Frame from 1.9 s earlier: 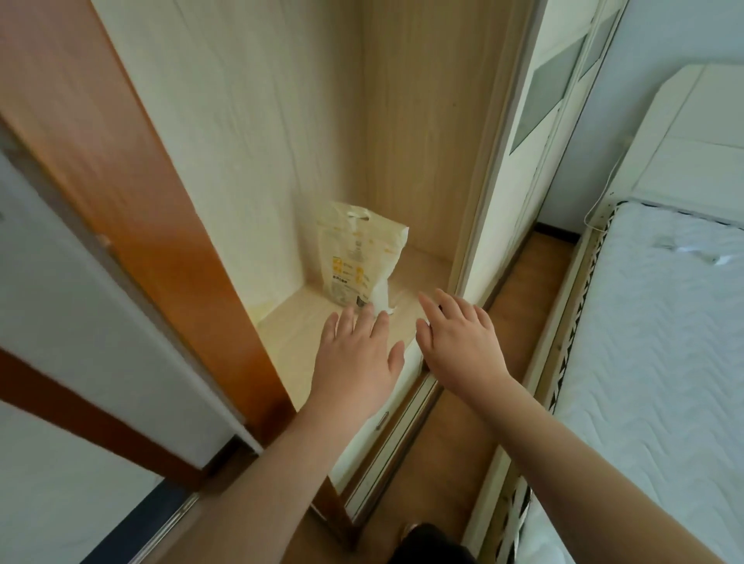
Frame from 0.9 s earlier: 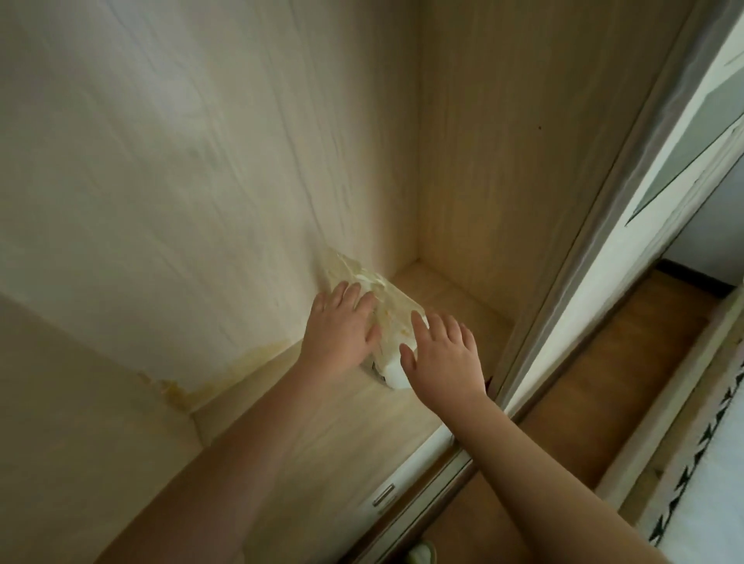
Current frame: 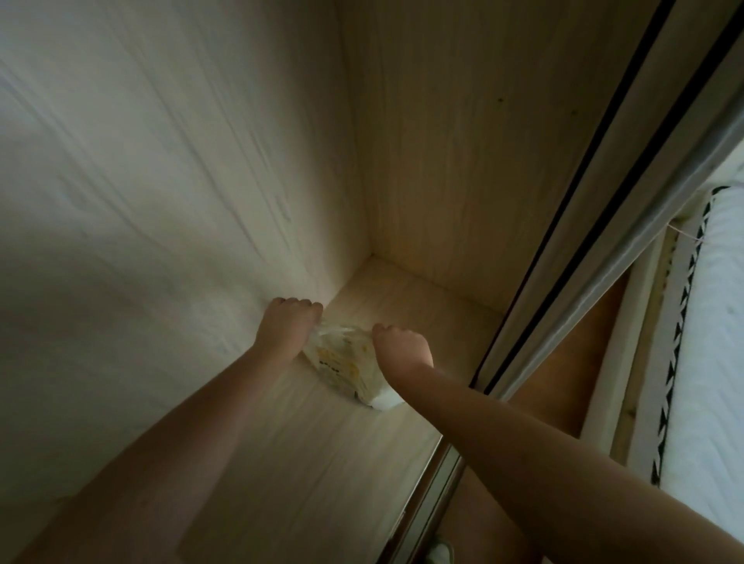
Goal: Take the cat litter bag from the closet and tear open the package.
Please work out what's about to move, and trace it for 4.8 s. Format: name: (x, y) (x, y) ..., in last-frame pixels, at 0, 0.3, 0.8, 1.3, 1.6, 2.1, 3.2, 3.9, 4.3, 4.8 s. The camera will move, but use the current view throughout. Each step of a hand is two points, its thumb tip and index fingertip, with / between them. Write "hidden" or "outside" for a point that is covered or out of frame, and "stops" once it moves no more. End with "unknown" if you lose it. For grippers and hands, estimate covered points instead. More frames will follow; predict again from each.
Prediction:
cream and yellow cat litter bag: (350, 362) (351, 374) (414, 427) (624, 539) outside outside hidden hidden hidden hidden
left hand: (290, 339)/(303, 330) (300, 358)/(301, 354) (399, 392)/(382, 386) (692, 550)/(683, 541) outside unknown
right hand: (400, 345)/(383, 335) (408, 364)/(391, 358) (502, 409)/(490, 404) outside outside unknown

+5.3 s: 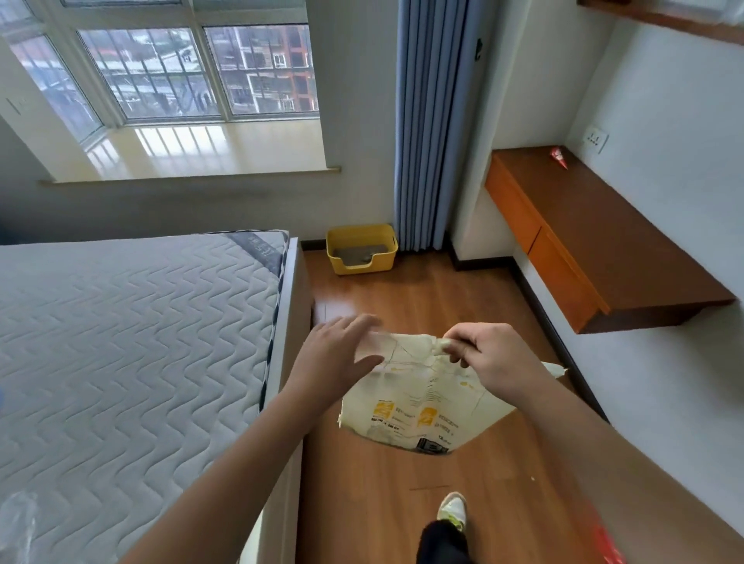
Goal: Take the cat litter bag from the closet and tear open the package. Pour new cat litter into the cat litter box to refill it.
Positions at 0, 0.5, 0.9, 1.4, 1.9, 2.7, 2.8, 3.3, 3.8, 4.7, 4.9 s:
cream and yellow cat litter bag: (424, 393) (450, 269) (434, 220) (371, 176) (352, 160) (364, 129) (359, 129) (350, 168) (354, 204) (342, 221) (343, 227)
left hand: (382, 358)/(382, 326) (415, 263)/(410, 257) (405, 206)/(409, 208) (360, 167)/(364, 168) (340, 146)/(342, 149) (352, 158)/(352, 154) (348, 155)/(348, 156) (339, 189)/(339, 190) (342, 218)/(343, 222) (316, 239)/(315, 245) (317, 239)/(317, 244)
right hand: (443, 342)/(440, 353) (458, 233)/(457, 240) (449, 182)/(449, 187) (374, 157)/(370, 144) (340, 137)/(341, 141) (360, 103)/(361, 108) (357, 98)/(357, 103) (340, 175)/(332, 179) (341, 217)/(343, 217) (334, 209)/(336, 208) (338, 214)/(340, 213)

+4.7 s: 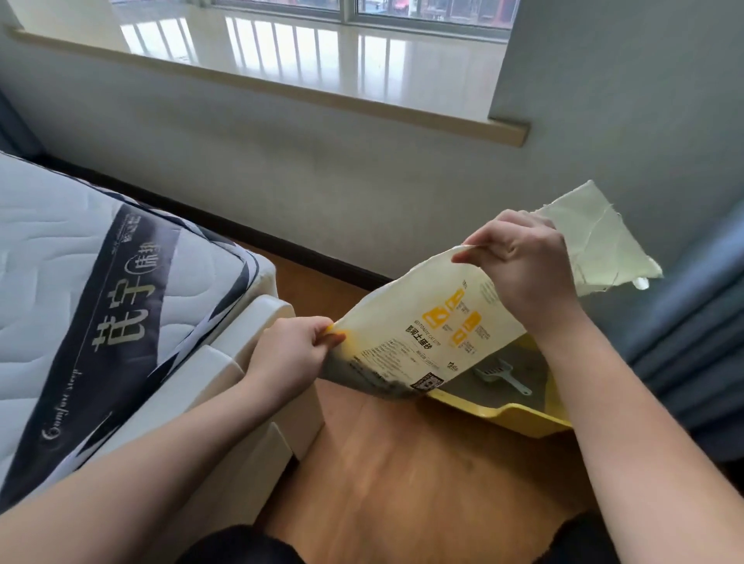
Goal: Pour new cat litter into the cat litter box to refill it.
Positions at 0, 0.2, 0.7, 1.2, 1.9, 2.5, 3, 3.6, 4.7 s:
cream and yellow cat litter bag: (465, 308) (458, 328) (450, 325) (438, 333) (417, 339) (415, 343) (410, 346) (410, 342) (481, 351)
left hand: (343, 329)/(330, 351) (345, 329)/(337, 351) (357, 296)/(350, 309) (372, 300)/(361, 308) (371, 295)/(363, 295) (378, 295)/(369, 296) (379, 296)/(371, 297) (378, 293)/(369, 297) (451, 298)/(436, 296)
right hand: (452, 250)/(466, 249) (460, 273)/(471, 270) (478, 276)/(486, 273) (482, 291)/(484, 288) (467, 292)/(467, 296) (465, 298)/(462, 304) (463, 299)/(457, 306) (462, 293)/(454, 297) (544, 310)/(538, 317)

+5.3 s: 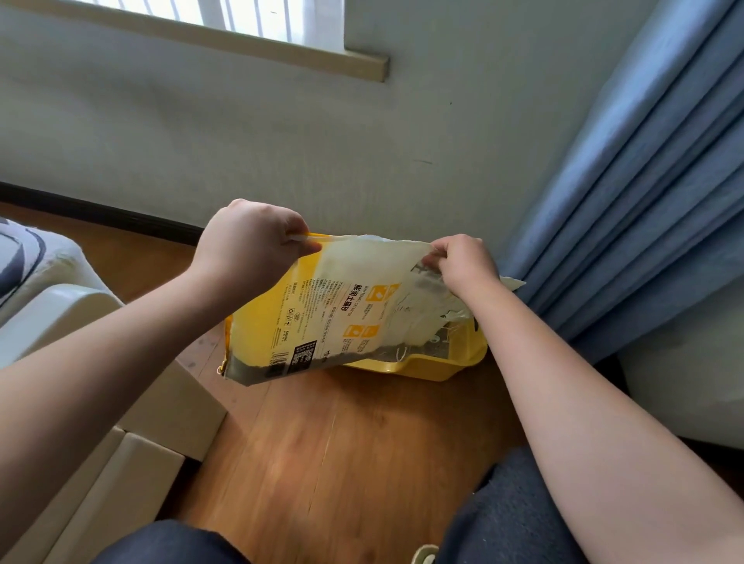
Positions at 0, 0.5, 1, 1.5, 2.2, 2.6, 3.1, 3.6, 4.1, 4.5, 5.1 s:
cream and yellow cat litter bag: (363, 300) (367, 298) (369, 284) (350, 268) (269, 285) (283, 288) (353, 282) (357, 294) (352, 311) (336, 322) (334, 312)
left hand: (319, 231)/(305, 234) (328, 230)/(314, 231) (330, 215)/(317, 220) (308, 199)/(293, 201) (214, 207)/(203, 212) (232, 225)/(219, 230) (312, 213)/(297, 217) (312, 238)/(298, 242) (283, 303)/(268, 304) (258, 344)/(257, 350) (330, 274)/(323, 281)
right hand: (434, 257)/(426, 266) (443, 254)/(432, 265) (441, 235)/(431, 242) (421, 214)/(415, 216) (337, 208)/(331, 206) (349, 215)/(344, 215) (422, 217)/(416, 217) (422, 231)/(419, 235) (395, 242)/(388, 249) (367, 253)/(358, 262) (344, 241)/(335, 245)

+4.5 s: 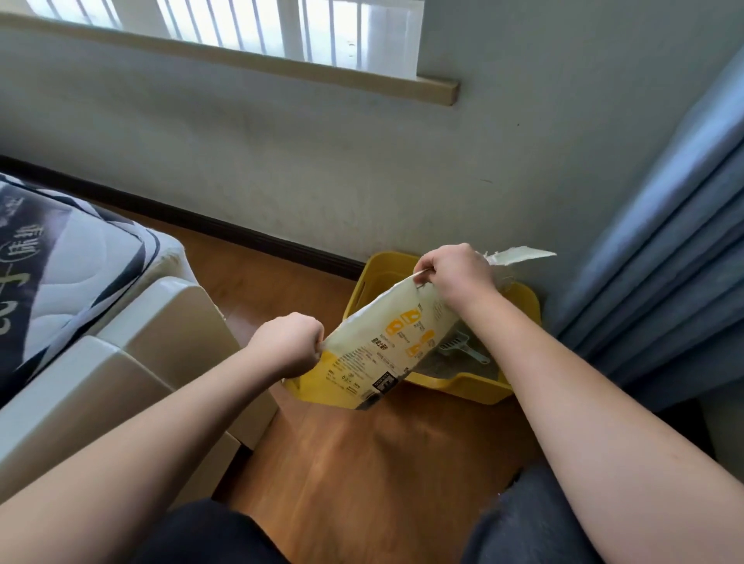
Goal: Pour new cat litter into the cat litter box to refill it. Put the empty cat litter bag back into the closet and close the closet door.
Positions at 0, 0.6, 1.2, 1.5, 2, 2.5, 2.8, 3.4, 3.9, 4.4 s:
cream and yellow cat litter bag: (392, 331) (391, 321) (391, 305) (392, 280) (396, 256) (397, 247) (387, 256) (387, 269) (421, 246) outside
left hand: (318, 344)/(317, 350) (389, 285)/(382, 290) (375, 277)/(365, 295) (378, 249)/(370, 269) (354, 244)/(350, 252) (347, 251)/(341, 259) (331, 274)/(327, 275) (340, 286)/(338, 278) (336, 246)/(329, 243) unknown
right hand: (426, 267)/(416, 276) (406, 254)/(397, 258) (526, 219)/(504, 218) (466, 293)/(444, 304) (482, 238)/(465, 241) (474, 226)/(479, 220) (458, 223)/(467, 219) (453, 217)/(461, 216) (471, 231)/(477, 235) outside

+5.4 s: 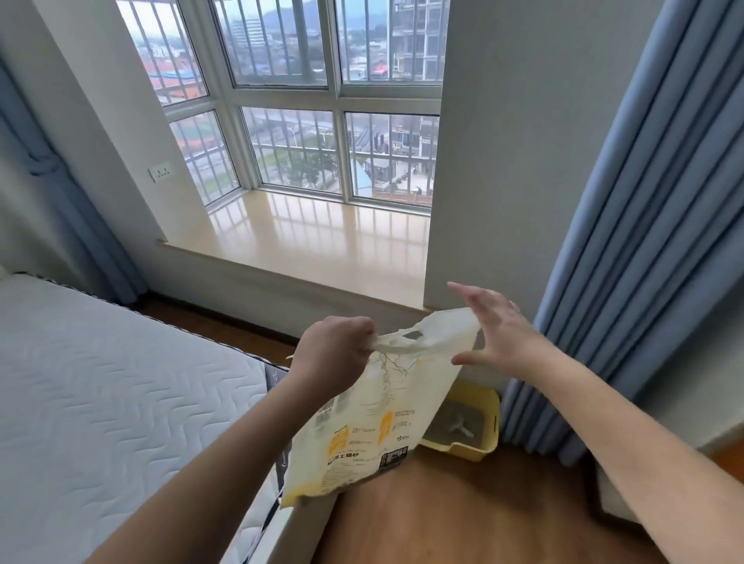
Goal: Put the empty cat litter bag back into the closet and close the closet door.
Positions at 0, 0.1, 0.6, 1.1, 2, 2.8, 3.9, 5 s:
cream and yellow cat litter bag: (378, 407) (372, 412) (346, 475) outside hidden hidden hidden hidden
left hand: (362, 337)/(367, 337) (357, 343)/(362, 346) (300, 417)/(287, 430) outside unknown
right hand: (449, 361)/(450, 284) (438, 363)/(421, 299) (356, 378)/(368, 371) outside unknown

